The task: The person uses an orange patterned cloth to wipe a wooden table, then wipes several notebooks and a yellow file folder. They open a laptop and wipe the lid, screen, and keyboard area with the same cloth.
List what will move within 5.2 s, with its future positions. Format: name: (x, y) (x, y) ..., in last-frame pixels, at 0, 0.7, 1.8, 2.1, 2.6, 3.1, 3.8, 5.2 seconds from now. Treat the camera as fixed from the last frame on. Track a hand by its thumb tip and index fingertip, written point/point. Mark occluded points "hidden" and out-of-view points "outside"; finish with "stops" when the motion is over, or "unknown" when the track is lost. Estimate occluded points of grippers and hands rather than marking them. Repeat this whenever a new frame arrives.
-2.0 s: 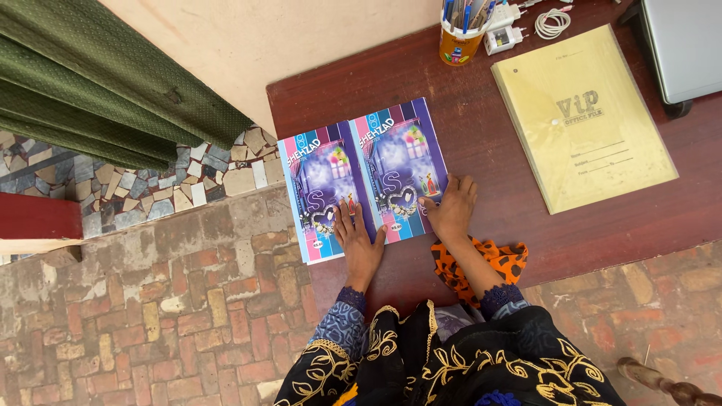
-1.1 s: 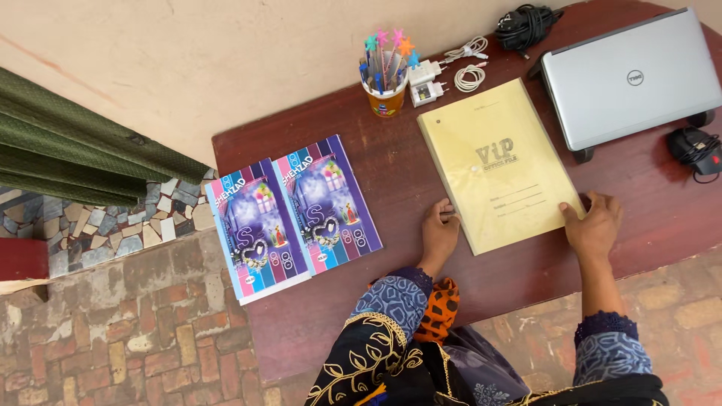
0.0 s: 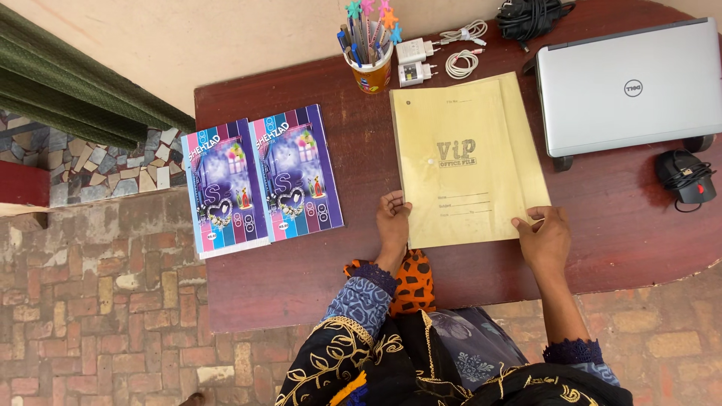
purple Shehzad notebook: (227, 188) (227, 188) (227, 188) (227, 188) (225, 191) (218, 192) (192, 200) (332, 223)
purple Shehzad notebook: (297, 173) (297, 173) (297, 173) (297, 173) (297, 173) (281, 178) (254, 163) (256, 184)
yellow VIP file folder: (460, 161) (361, 174) (370, 173) (368, 176) (348, 166) stops
yellow VIP file folder: (528, 152) (528, 152) (487, 155) (484, 156) stops
left hand: (408, 205)/(402, 195) (314, 219)/(308, 209) (312, 223)/(315, 203) (308, 224)/(307, 208) (218, 242)/(188, 248) (192, 228)/(192, 222) (147, 222)/(159, 210) (250, 185)/(247, 178)
right hand: (514, 222)/(530, 216) (424, 229)/(426, 220) (462, 210)/(486, 186) (452, 214)/(476, 190) (315, 270)/(311, 253) (270, 256)/(271, 227) (235, 216)/(246, 205) (347, 236)/(365, 228)

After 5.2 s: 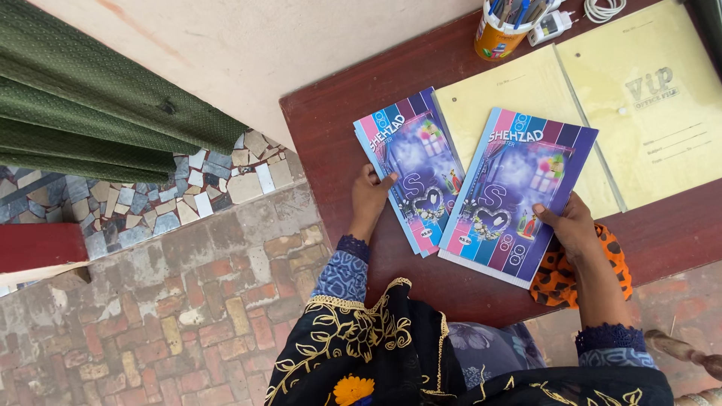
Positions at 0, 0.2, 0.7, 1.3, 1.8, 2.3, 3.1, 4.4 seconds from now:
purple Shehzad notebook: (518, 195) (518, 194) (557, 194) (437, 222) (451, 217) (461, 219) (578, 181) (454, 134)
purple Shehzad notebook: (415, 170) (408, 177) (400, 184) (386, 158) (397, 152) (401, 153) (417, 186) (431, 204)
left hand: (394, 175)/(383, 168) (386, 187)/(376, 178) (372, 205)/(346, 183) (362, 199)/(352, 181) (364, 196)/(361, 179) (374, 206)/(371, 190) (389, 153)/(373, 125) (342, 156)/(367, 151)
right hand: (534, 207)/(544, 194) (536, 205)/(543, 191) (579, 216)/(583, 190) (456, 217)/(458, 216) (474, 212)/(472, 214) (483, 211)/(481, 212) (617, 200)/(613, 189) (502, 152)/(496, 138)

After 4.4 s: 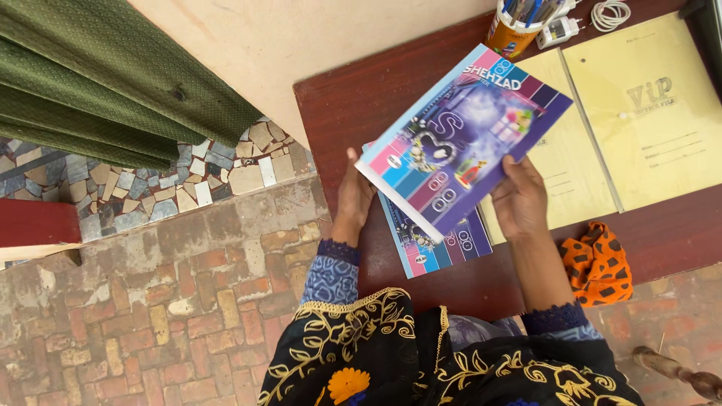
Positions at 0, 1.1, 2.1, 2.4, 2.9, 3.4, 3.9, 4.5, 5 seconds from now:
purple Shehzad notebook: (463, 138) (380, 91) (378, 94) (377, 92) (378, 95) (378, 95) (378, 95) (378, 95) (383, 98)
purple Shehzad notebook: (434, 231) (434, 231) (434, 231) (434, 231) (434, 197) (427, 201) (430, 195) (430, 195) (436, 199)
left hand: (352, 151)/(376, 149) (320, 128)/(310, 118) (319, 144)/(311, 130) (320, 144)/(312, 129) (359, 162)/(355, 147) (374, 162)/(368, 146) (379, 200)/(373, 185) (387, 208)/(382, 195) (346, 173)/(330, 157)
right hand: (509, 158)/(504, 144) (442, 103)/(450, 84) (452, 111)/(450, 95) (451, 111)/(450, 94) (466, 167)/(466, 161) (458, 188)/(464, 168) (484, 214)/(483, 201) (479, 213)/(483, 202) (467, 143)/(468, 125)

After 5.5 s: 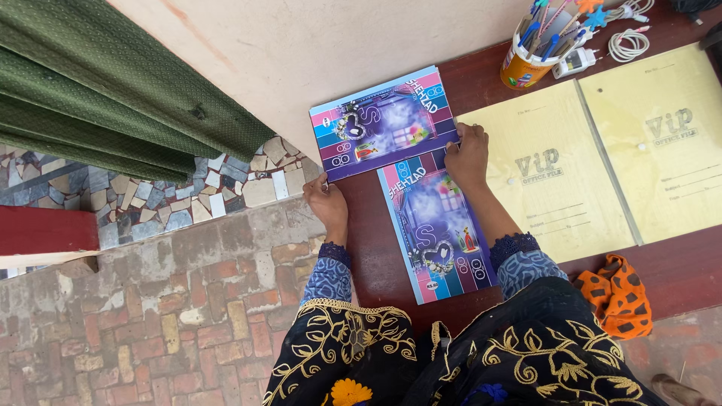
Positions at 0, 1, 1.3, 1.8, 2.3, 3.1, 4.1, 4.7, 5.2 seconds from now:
purple Shehzad notebook: (385, 123) (380, 122) (381, 122) (381, 109) stops
purple Shehzad notebook: (437, 224) (437, 224) (437, 224) (440, 222) (430, 217) (430, 208) stops
left hand: (330, 188)/(325, 176) (327, 179)/(322, 174) (328, 179)/(323, 174) (397, 256)/(388, 241) (403, 267)/(393, 251) (721, 237)/(701, 212) outside outside outside
right hand: (451, 147)/(456, 131) (463, 155)/(457, 128) (468, 153)/(463, 128) (504, 259)/(501, 247) (487, 259)/(493, 248) outside outside outside outside

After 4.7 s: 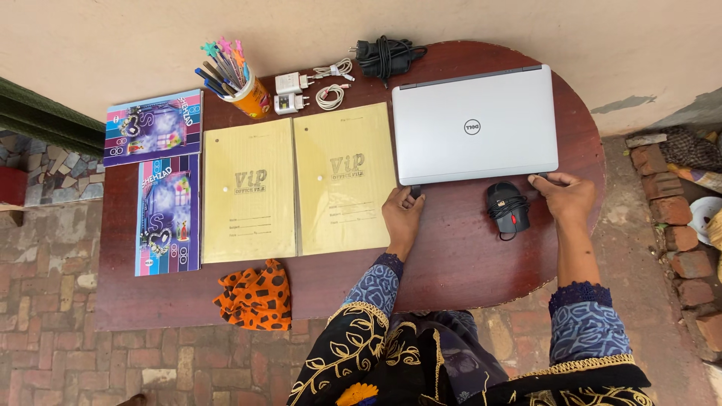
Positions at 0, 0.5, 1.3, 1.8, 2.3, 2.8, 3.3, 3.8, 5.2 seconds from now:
left hand: (422, 196)/(415, 190) (426, 216)/(416, 196) (343, 240)/(317, 224) (346, 241)/(323, 222) (342, 245)/(321, 224) (342, 246)/(324, 223) (289, 230)/(268, 212) (257, 235)/(234, 214) (149, 232)/(133, 221)
right hand: (531, 177)/(541, 177) (482, 222)/(531, 197) (385, 251)/(391, 222) (380, 250)/(385, 224) (379, 251)/(384, 225) (380, 250)/(383, 225) (332, 253)/(338, 226) (271, 260)/(269, 235) (176, 267)/(179, 244)

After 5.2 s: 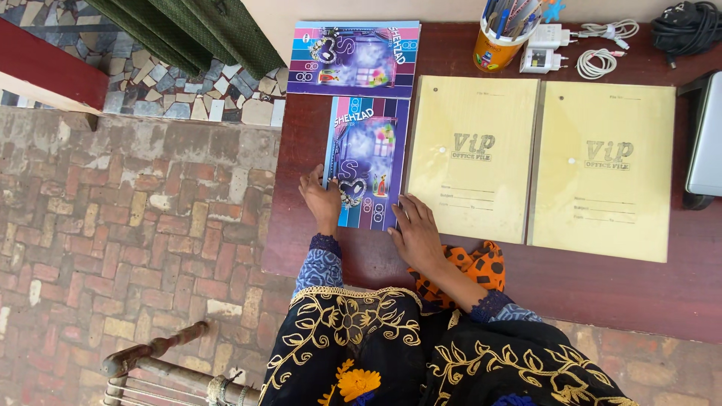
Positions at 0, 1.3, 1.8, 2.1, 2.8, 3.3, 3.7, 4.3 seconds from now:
orange patterned cloth: (469, 274) (469, 274) (469, 274) (469, 274) (448, 204) (432, 80) (439, 49) (425, 45)
left hand: (334, 182)/(321, 167) (334, 182)/(323, 172) (334, 180)/(325, 171) (335, 179)/(323, 169) (412, 193)/(417, 175) (431, 96)/(416, 82) (430, 113)/(417, 71) (406, 83)/(391, 59)
right hand: (389, 230)/(396, 205) (387, 235)/(393, 208) (385, 234)/(391, 207) (404, 254)/(404, 221) (461, 200)/(459, 180) (452, 87)/(447, 66) (437, 56)/(437, 30) (440, 43)/(429, 23)

